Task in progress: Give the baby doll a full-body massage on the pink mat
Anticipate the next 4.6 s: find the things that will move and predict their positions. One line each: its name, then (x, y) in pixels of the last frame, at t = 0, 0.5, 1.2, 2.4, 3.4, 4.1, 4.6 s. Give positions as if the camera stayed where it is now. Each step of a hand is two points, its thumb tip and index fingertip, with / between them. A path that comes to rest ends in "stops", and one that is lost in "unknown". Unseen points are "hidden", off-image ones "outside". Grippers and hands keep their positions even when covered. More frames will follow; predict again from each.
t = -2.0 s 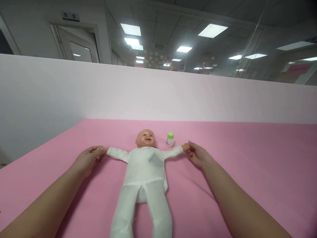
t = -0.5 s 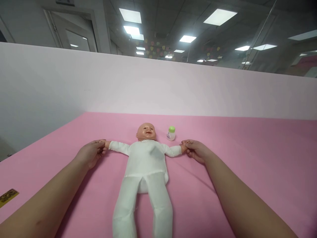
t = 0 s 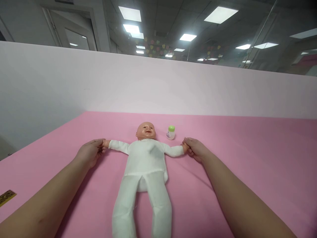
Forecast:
right hand: (184, 138)/(185, 144) (185, 145)/(185, 142) (186, 143)/(184, 143) (187, 144)/(185, 141) (186, 143)/(187, 141) (186, 142)/(186, 139) (184, 140)/(188, 144)

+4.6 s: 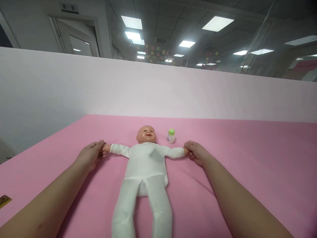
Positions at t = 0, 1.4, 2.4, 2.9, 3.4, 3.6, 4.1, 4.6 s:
left hand: (105, 141)/(106, 144) (120, 145)/(119, 148) (132, 156)/(134, 147) (120, 147)/(121, 146) (135, 156)/(137, 147) (134, 163)/(141, 149) (127, 147)/(128, 146) (120, 148)/(122, 146)
right hand: (184, 144)/(188, 148) (178, 142)/(179, 140) (163, 156)/(159, 147) (177, 144)/(176, 144) (166, 155)/(162, 145) (165, 161)/(154, 156) (169, 151)/(168, 141) (176, 145)/(176, 142)

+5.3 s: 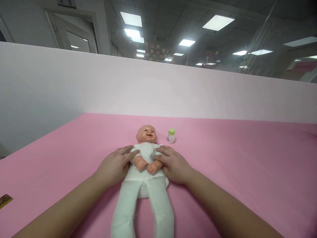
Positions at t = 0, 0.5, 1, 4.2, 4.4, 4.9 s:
left hand: (129, 160)/(139, 151) (121, 147)/(121, 146) unknown
right hand: (166, 165)/(153, 159) (174, 145)/(175, 138) (173, 145)/(175, 136) (172, 148)/(173, 135) (167, 157)/(159, 148) (165, 167)/(153, 163)

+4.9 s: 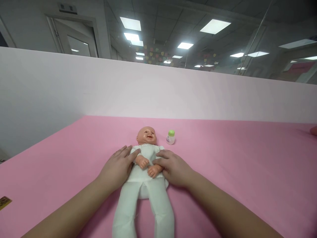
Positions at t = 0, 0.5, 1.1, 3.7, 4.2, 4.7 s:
left hand: (132, 162)/(140, 150) (121, 147)/(121, 147) (125, 147)/(122, 147) unknown
right hand: (165, 168)/(153, 165) (174, 145)/(176, 139) (172, 147)/(175, 137) (176, 145)/(175, 142) (173, 144)/(177, 134) (158, 159)/(149, 151)

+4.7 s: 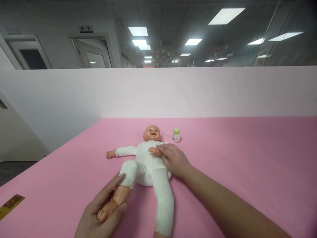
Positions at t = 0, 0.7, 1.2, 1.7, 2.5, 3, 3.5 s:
left hand: (126, 194)/(122, 173) (128, 183)/(128, 163) unknown
right hand: (163, 155)/(155, 148) (165, 153)/(161, 147) (183, 144)/(183, 143) (170, 148)/(171, 135) (167, 151)/(165, 141) (182, 144)/(183, 141) (171, 147)/(170, 137)

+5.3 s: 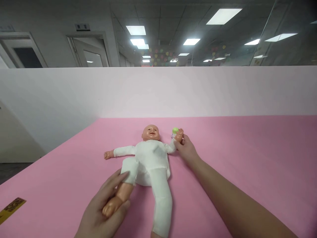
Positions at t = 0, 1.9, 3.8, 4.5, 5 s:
left hand: (128, 197)/(126, 175) (120, 188)/(118, 170) (127, 186)/(125, 167) (128, 192)/(126, 171) unknown
right hand: (175, 142)/(176, 134) (167, 149)/(166, 136) (168, 150)/(167, 134) (170, 148)/(168, 137) (179, 144)/(181, 141)

